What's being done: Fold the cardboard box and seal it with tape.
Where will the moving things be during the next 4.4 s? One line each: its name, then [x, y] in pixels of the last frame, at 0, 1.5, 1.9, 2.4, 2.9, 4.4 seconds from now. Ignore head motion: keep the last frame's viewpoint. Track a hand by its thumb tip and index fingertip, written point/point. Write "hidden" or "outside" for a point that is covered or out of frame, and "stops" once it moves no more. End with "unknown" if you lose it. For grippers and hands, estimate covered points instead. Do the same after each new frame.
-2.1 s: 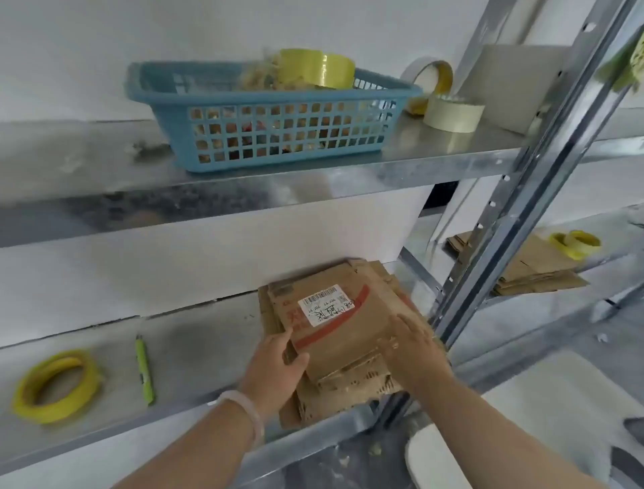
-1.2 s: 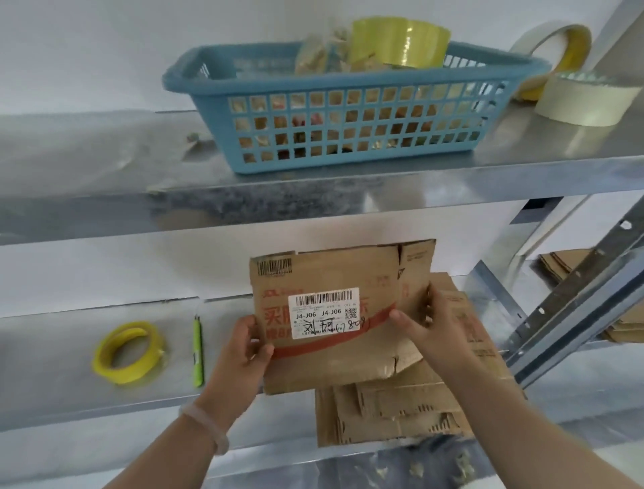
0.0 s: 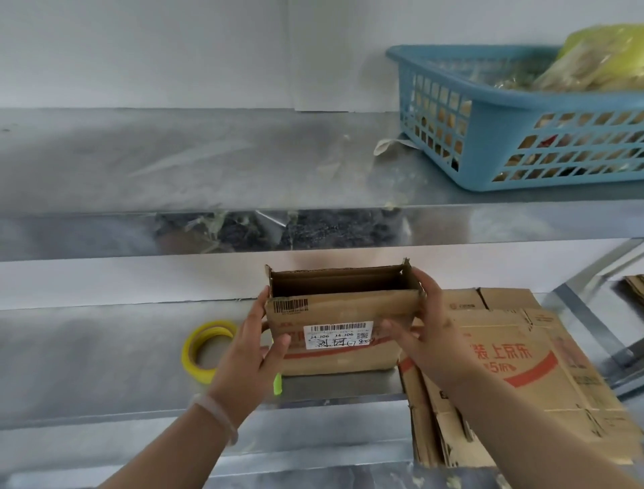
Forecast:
small cardboard box with white label: [340, 321] [347, 323] [348, 320] [346, 332] [344, 323] [320, 346]
left hand: [287, 333]/[268, 287] [289, 305]/[278, 274] [285, 301]/[292, 282] [294, 319]/[295, 293] [298, 299]/[296, 280] [279, 329]/[275, 310]
right hand: [382, 324]/[410, 269] [393, 299]/[406, 278] [396, 296]/[403, 251] [389, 330]/[389, 298] [384, 320]/[386, 282] [357, 333]/[352, 301]

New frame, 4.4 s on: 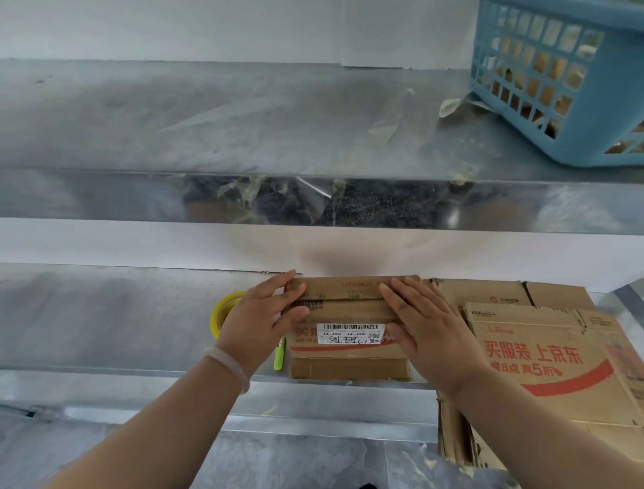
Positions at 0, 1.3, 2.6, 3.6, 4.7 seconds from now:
yellow tape roll: [227, 315] [341, 285] [364, 286] [370, 280] [376, 282]
left hand: [309, 307]/[305, 287] [339, 273]/[346, 271] [379, 273]/[379, 276] [389, 270]/[369, 273] [397, 273]/[369, 279]
right hand: [390, 319]/[386, 285] [383, 315]/[374, 284] [410, 264]/[416, 280] [448, 279]/[450, 285] [425, 291]/[427, 299]

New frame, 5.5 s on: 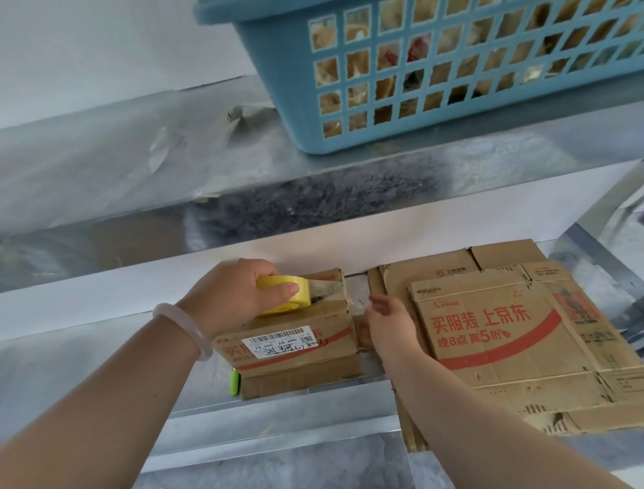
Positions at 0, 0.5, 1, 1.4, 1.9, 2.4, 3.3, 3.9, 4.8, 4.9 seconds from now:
small cardboard box with white label: [294, 341] [290, 343] [287, 342] [285, 337] [282, 337] [281, 335] [281, 334] [276, 333] [282, 324] [283, 324]
yellow tape roll: [282, 293] [277, 290] [262, 290] [223, 298] [182, 300] [174, 312] [200, 324] [199, 326] [181, 335] [184, 335]
left hand: [295, 282]/[279, 292] [291, 282]/[277, 281] [272, 271]/[269, 272] [228, 294]/[224, 299] [204, 289]/[172, 305] [187, 292]/[162, 313] [206, 309]/[187, 328] [208, 308]/[193, 332] [193, 337]/[201, 313] [196, 336]/[205, 313]
right hand: [365, 307]/[369, 295] [307, 326]/[308, 265] [305, 321]/[308, 277] [307, 320]/[305, 278] [304, 320]/[299, 280] [306, 320]/[296, 286] [304, 318]/[295, 298] [249, 341]/[266, 300] [237, 348]/[247, 308] [237, 347]/[246, 308]

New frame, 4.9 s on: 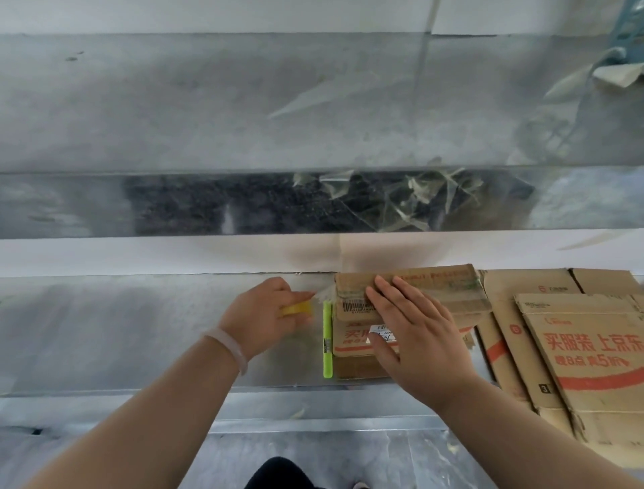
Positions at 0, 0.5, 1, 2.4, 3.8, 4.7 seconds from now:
yellow tape roll: [294, 308] [296, 313] [305, 329] [295, 321] [230, 310] [233, 329]
green utility knife: [328, 340] [328, 340] [325, 344] [328, 310] [297, 331] [297, 331]
left hand: [310, 311]/[314, 288] [313, 315]/[318, 296] [320, 306]/[326, 307] [315, 300]/[315, 304] [261, 344]/[267, 332] [376, 269]/[341, 248]
right hand: [371, 332]/[372, 291] [369, 321]/[373, 288] [307, 366]/[313, 350] [333, 359]/[331, 317] [332, 342]/[321, 326] [430, 274]/[470, 256]

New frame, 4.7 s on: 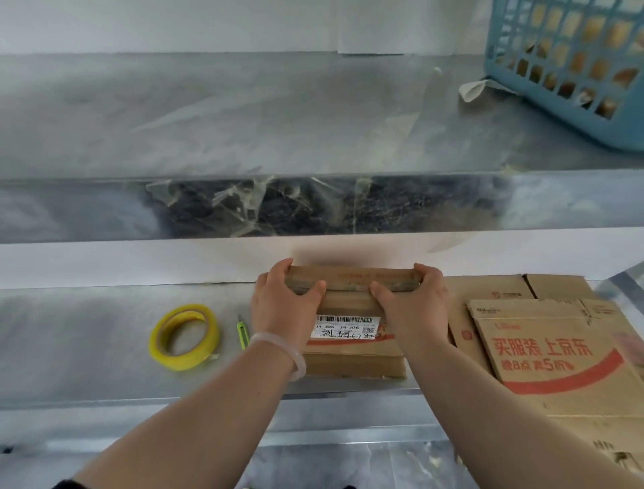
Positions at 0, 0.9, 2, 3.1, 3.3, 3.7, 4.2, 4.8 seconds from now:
small cardboard box with white label: [350, 321] [350, 321] [347, 325] [363, 320] [355, 323] [341, 314] [335, 322] [335, 322]
left hand: [320, 277]/[289, 256] [335, 283]/[297, 270] [342, 289]/[315, 273] [314, 370]/[309, 320] [353, 379]/[328, 284] [302, 373]/[301, 324] [235, 358]/[237, 342] [194, 360]/[194, 358]
right hand: [373, 280]/[415, 263] [382, 283]/[388, 298] [356, 288]/[406, 256] [395, 321]/[422, 263] [351, 363]/[362, 291] [339, 363]/[342, 299] [350, 364]/[339, 318] [344, 373]/[341, 313]

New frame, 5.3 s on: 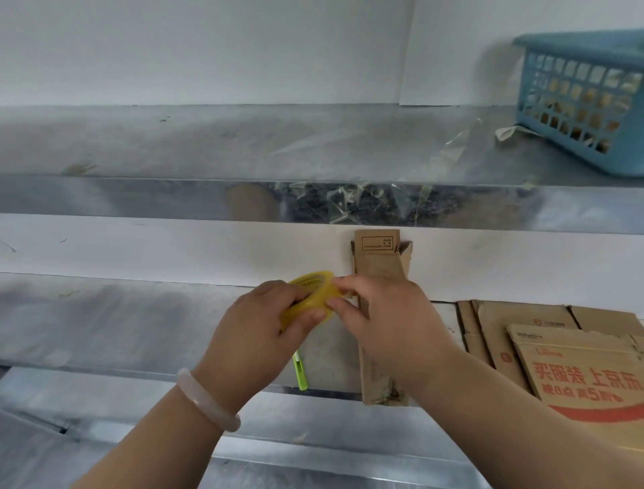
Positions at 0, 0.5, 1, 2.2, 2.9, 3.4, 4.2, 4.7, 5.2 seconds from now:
yellow tape roll: [308, 298] [320, 297] [329, 305] [327, 345] [341, 342] [339, 339] [338, 344] [342, 333] [339, 331]
left hand: [323, 308]/[314, 301] [345, 307]/[322, 296] [356, 291]/[334, 301] [354, 346]/[348, 327] [362, 337]/[357, 309] [361, 341]/[355, 303] [354, 350]/[346, 327] [363, 329]/[364, 335] [357, 332]/[359, 337]
right hand: [327, 293]/[326, 275] [353, 288]/[352, 297] [350, 299]/[352, 297] [441, 332]/[437, 341] [418, 338]/[427, 354] [430, 338]/[429, 321] [381, 336]/[369, 315] [389, 353]/[383, 321] [285, 385]/[287, 377]

